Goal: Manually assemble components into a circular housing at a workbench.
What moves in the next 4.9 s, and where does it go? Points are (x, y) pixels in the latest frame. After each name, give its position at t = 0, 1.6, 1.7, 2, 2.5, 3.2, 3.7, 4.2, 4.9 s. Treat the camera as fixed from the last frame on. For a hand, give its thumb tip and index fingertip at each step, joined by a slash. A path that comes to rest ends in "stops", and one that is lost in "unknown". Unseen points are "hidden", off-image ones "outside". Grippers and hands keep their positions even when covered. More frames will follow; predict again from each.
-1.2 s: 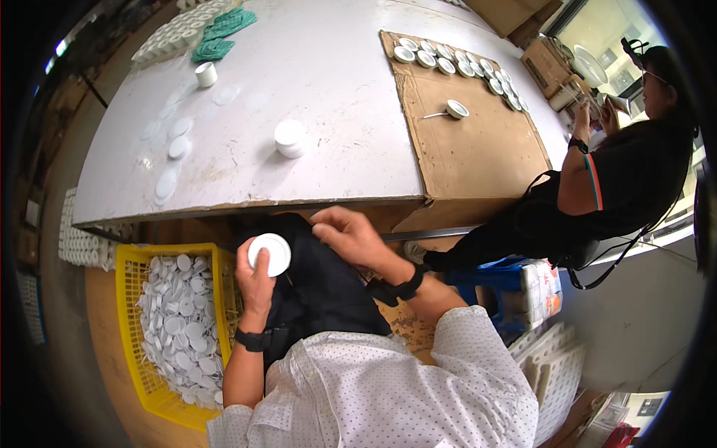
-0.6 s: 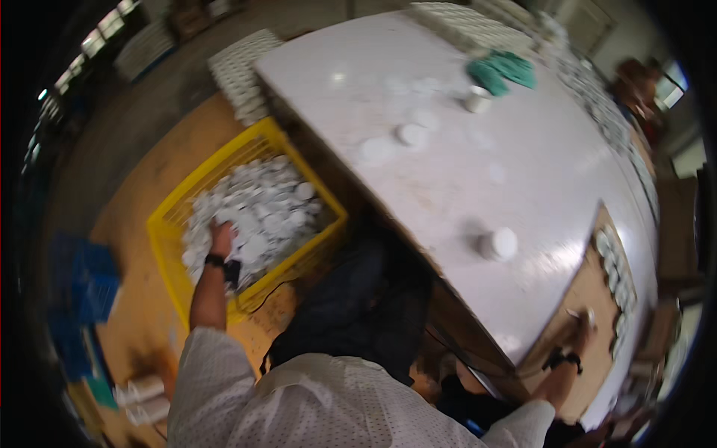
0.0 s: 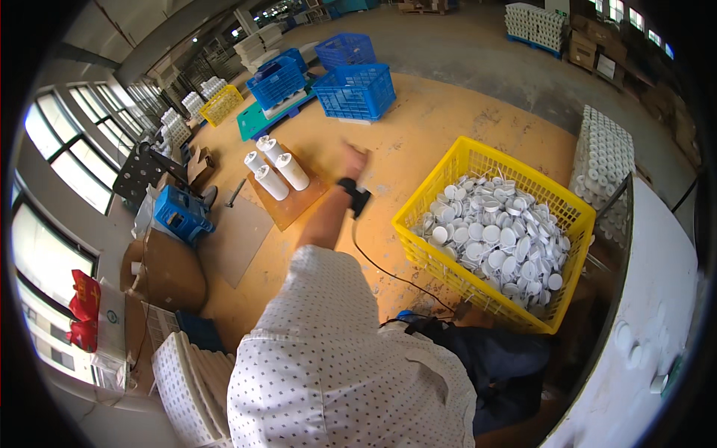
white round housing with wire: hidden (491, 377) (490, 378) (489, 382) (495, 398) (490, 396) (537, 315) hidden hidden
thin white diffuser disc: hidden outside outside outside (534, 422) (531, 411) (552, 336) hidden hidden
left hand: (371, 155)/(349, 141) (506, 408)/(533, 396) (505, 407)/(532, 397) (508, 415)/(535, 405) (522, 420)/(548, 413) (535, 411)/(544, 409) (551, 342)/(560, 335) (520, 222)/(521, 207) (504, 434)/(541, 428)
right hand: outside outside outside outside (518, 436)/(538, 429) (510, 420)/(530, 416) outside unknown

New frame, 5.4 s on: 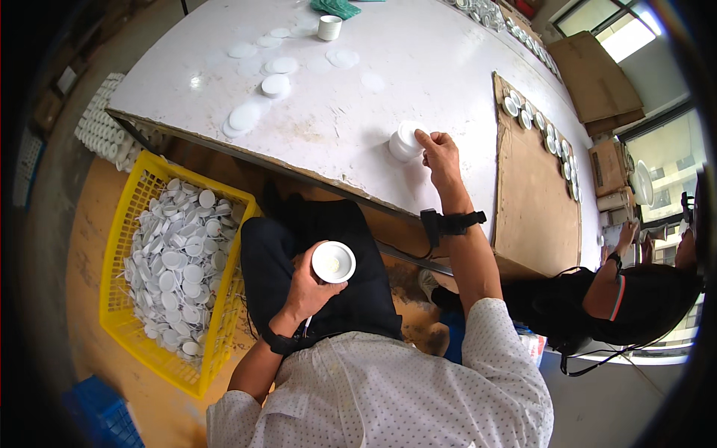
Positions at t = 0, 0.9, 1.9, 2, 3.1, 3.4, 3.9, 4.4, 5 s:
white round housing with wire: (333, 262) (343, 238) (335, 247) (335, 246) hidden hidden hidden hidden hidden
white round housing with wire: hidden hidden (521, 176) (521, 176) (526, 178) (415, 232) (326, 259) (329, 260) (335, 257)
thin white diffuser disc: (411, 133) (359, 234) (335, 247) (335, 246) hidden hidden hidden hidden hidden
thin white diffuser disc: hidden hidden hidden hidden hidden hidden (412, 135) (410, 136) (433, 152)
left hand: (339, 280)/(325, 244) (354, 261)/(338, 218) (338, 245)/(339, 228) (334, 245)/(334, 228) (183, 256)/(181, 248) (343, 277)/(341, 227) (333, 279)/(320, 241) (336, 279)/(323, 244) (342, 277)/(328, 243)
right hand: (417, 130)/(427, 139) (378, 243)/(366, 227) (356, 263)/(348, 245) (351, 264)/(343, 245) (506, 189)/(535, 174) (407, 262)/(416, 209) (411, 141)/(427, 134) (420, 127)/(424, 140) (436, 157)/(438, 157)

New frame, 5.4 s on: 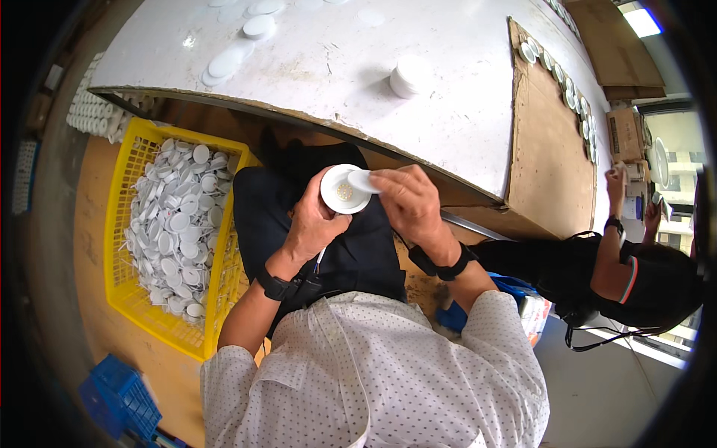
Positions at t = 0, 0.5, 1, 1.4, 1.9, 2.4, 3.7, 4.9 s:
white round housing with wire: (345, 189) (339, 193) (346, 199) (184, 208) hidden hidden hidden hidden
white round housing with wire: hidden (530, 115) (530, 115) (530, 115) (533, 117) (395, 165) (324, 191) (327, 190)
thin white diffuser disc: (363, 181) (342, 192) (337, 199) (184, 208) hidden hidden hidden hidden
thin white diffuser disc: hidden hidden hidden hidden hidden hidden (441, 93) (330, 188)
left hand: (351, 215)/(341, 170) (340, 198)/(334, 173) (327, 195)/(325, 176) (177, 199)/(171, 197) (143, 246)/(134, 254) (345, 216)/(333, 159) (339, 211)/(317, 166) (328, 189)/(326, 167)
right hand: (384, 189)/(378, 174) (358, 215)/(350, 197) (356, 222)/(350, 200) (510, 106)/(532, 107) (517, 115)/(536, 113) (394, 193)/(411, 134) (451, 87)/(448, 93) (349, 210)/(337, 192)

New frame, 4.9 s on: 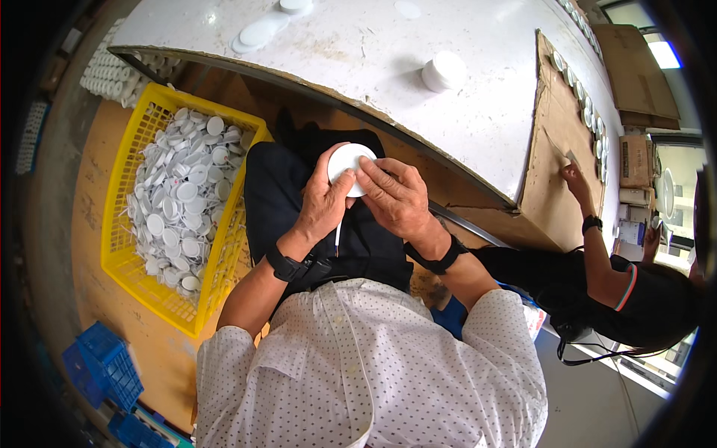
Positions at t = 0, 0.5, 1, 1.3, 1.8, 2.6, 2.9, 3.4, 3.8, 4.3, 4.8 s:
white round housing with wire: (352, 169) (292, 157) hidden hidden hidden hidden hidden hidden hidden hidden hidden
white round housing with wire: hidden (576, 157) (568, 157) (567, 155) (352, 176) (321, 189) (335, 182) (336, 177) (323, 181) (232, 261) (266, 249)
thin white diffuser disc: (353, 169) (290, 158) hidden hidden hidden hidden hidden hidden hidden hidden hidden
thin white diffuser disc: hidden hidden hidden hidden (445, 63) (465, 74) (467, 97) (347, 175) (333, 179) (259, 211) (283, 198)
left hand: (351, 170)/(350, 148) (277, 143)/(286, 135) (136, 212)/(137, 214) (194, 195)/(194, 188) (376, 209)/(360, 152) (340, 216)/(322, 175) (350, 207)/(336, 165) (355, 196)/(344, 152) (343, 183)/(338, 158) (279, 194)/(268, 173) (300, 198)/(287, 180)
right hand: (368, 193)/(360, 173) (420, 166)/(425, 139) (560, 150)/(575, 161) (560, 153)/(572, 156) (368, 215)/(368, 147) (479, 74)/(478, 76) (477, 105)/(473, 98) (380, 192)/(360, 174) (363, 203)/(354, 184) (292, 215)/(273, 203) (306, 171)/(316, 175)

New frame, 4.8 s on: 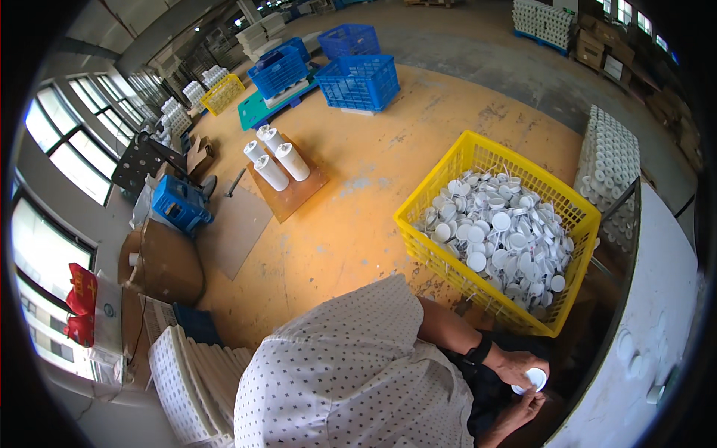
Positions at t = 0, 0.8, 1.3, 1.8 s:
white round housing with wire: (531, 381) (515, 265) hidden hidden
thin white diffuser disc: (534, 379) (519, 267) hidden hidden
left hand: (529, 389)/(541, 380) (514, 267)/(518, 262) (490, 222)/(491, 209) (526, 302)/(531, 298)
right hand: (536, 388)/(529, 393) (521, 435)/(521, 435) unknown

